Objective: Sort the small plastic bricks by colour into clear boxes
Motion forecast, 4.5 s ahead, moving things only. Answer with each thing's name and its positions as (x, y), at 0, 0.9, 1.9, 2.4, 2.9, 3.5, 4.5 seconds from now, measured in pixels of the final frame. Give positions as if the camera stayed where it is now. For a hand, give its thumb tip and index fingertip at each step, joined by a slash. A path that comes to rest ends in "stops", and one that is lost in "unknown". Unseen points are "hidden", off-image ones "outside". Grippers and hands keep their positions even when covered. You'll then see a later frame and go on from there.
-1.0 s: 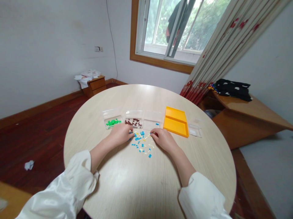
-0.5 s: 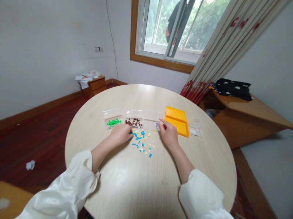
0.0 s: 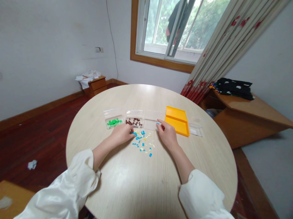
small blue brick: (135, 134) (144, 130) (155, 126) (155, 126) (155, 126) hidden hidden
small blue brick: (143, 133) hidden hidden (143, 133) (142, 134) (151, 124) hidden
left hand: (134, 135)/(132, 134) (140, 132)/(141, 128) (131, 133)/(132, 135) (134, 129)/(136, 130) (134, 130)/(135, 131) (138, 129)/(138, 131) (139, 129)/(141, 130)
right hand: (158, 124)/(156, 120) (144, 130)/(142, 133) (141, 136)/(139, 136) (146, 134)/(143, 134) (145, 135)/(143, 135) (153, 126)/(152, 127) (149, 126)/(147, 127)

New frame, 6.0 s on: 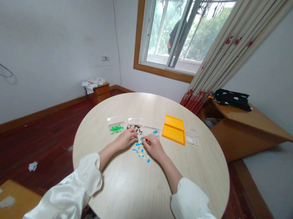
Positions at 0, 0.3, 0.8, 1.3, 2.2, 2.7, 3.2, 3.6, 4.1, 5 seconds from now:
small blue brick: (142, 139) (142, 140) (157, 132) (155, 132) hidden hidden hidden hidden hidden hidden
small blue brick: hidden hidden (137, 144) (137, 144) (141, 139) (156, 130) (155, 132) hidden hidden hidden
left hand: (137, 139)/(138, 140) (139, 139)/(140, 141) (137, 139)/(137, 141) (136, 142)/(139, 143) (141, 140)/(140, 142) (136, 144)/(137, 143) stops
right hand: (143, 140)/(141, 139) (140, 141)/(140, 141) (156, 131)/(155, 132) (154, 132)/(152, 132) (140, 141)/(141, 141) (157, 130)/(156, 132) (154, 132)/(153, 131) (150, 135)/(147, 134) (150, 135)/(147, 135) (140, 146)/(138, 147)

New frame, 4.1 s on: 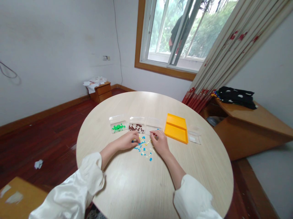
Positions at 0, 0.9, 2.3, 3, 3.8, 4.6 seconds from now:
right hand: (152, 134)/(149, 133) (142, 145)/(140, 145) stops

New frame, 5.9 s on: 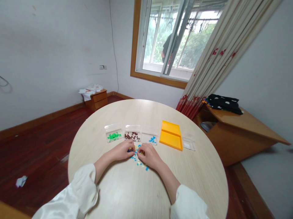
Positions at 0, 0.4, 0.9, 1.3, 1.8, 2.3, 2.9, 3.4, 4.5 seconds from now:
small blue brick: (136, 152) (151, 140) hidden hidden hidden hidden hidden hidden hidden
small blue brick: hidden hidden hidden (136, 148) (150, 142) (153, 138) hidden hidden hidden
small blue brick: hidden (140, 146) (140, 146) (140, 146) (140, 146) (140, 146) (139, 146) hidden (153, 138)
left hand: (134, 152)/(135, 154) (134, 152)/(135, 154) (134, 149)/(135, 151) (135, 146)/(135, 149) (134, 144)/(134, 147) (133, 150)/(135, 151) stops
right hand: (138, 152)/(139, 154) (152, 138)/(151, 140) (142, 146)/(140, 146) (137, 149)/(136, 149) (146, 141)/(145, 142) (153, 139)/(151, 137) (141, 147)/(137, 145) (141, 148)/(139, 147) (154, 137)/(153, 138)

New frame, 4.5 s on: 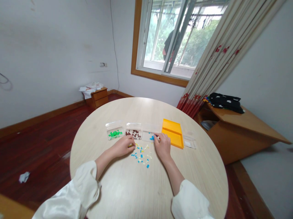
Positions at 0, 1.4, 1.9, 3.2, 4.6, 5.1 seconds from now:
small blue brick: hidden (129, 149) (129, 149) (136, 146) hidden hidden
left hand: (135, 147)/(136, 148) (132, 144)/(133, 145) (128, 148)/(132, 150) (134, 145)/(135, 147) (128, 149)/(130, 152) (131, 147)/(132, 149)
right hand: (155, 135)/(154, 136) (149, 138)/(146, 139) (155, 136)/(154, 133) (138, 146)/(137, 147) (150, 139)/(148, 140) (138, 149)/(137, 148)

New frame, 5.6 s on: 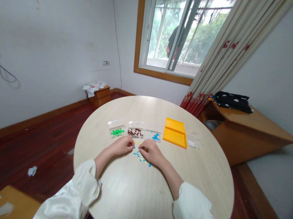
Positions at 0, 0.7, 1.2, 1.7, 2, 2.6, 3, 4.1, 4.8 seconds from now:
left hand: (132, 147)/(134, 149) (132, 149)/(137, 151) (133, 150)/(135, 152) (134, 150)/(136, 153) (134, 150)/(135, 153) (135, 151)/(139, 151) (136, 151)/(138, 152) stops
right hand: (140, 149)/(139, 150) (139, 152)/(137, 152) (139, 152)/(139, 153) (139, 152)/(138, 153) (138, 152)/(138, 153) (141, 150)/(140, 151) (140, 153)/(139, 154) (140, 157)/(139, 157) (139, 152)/(139, 154)

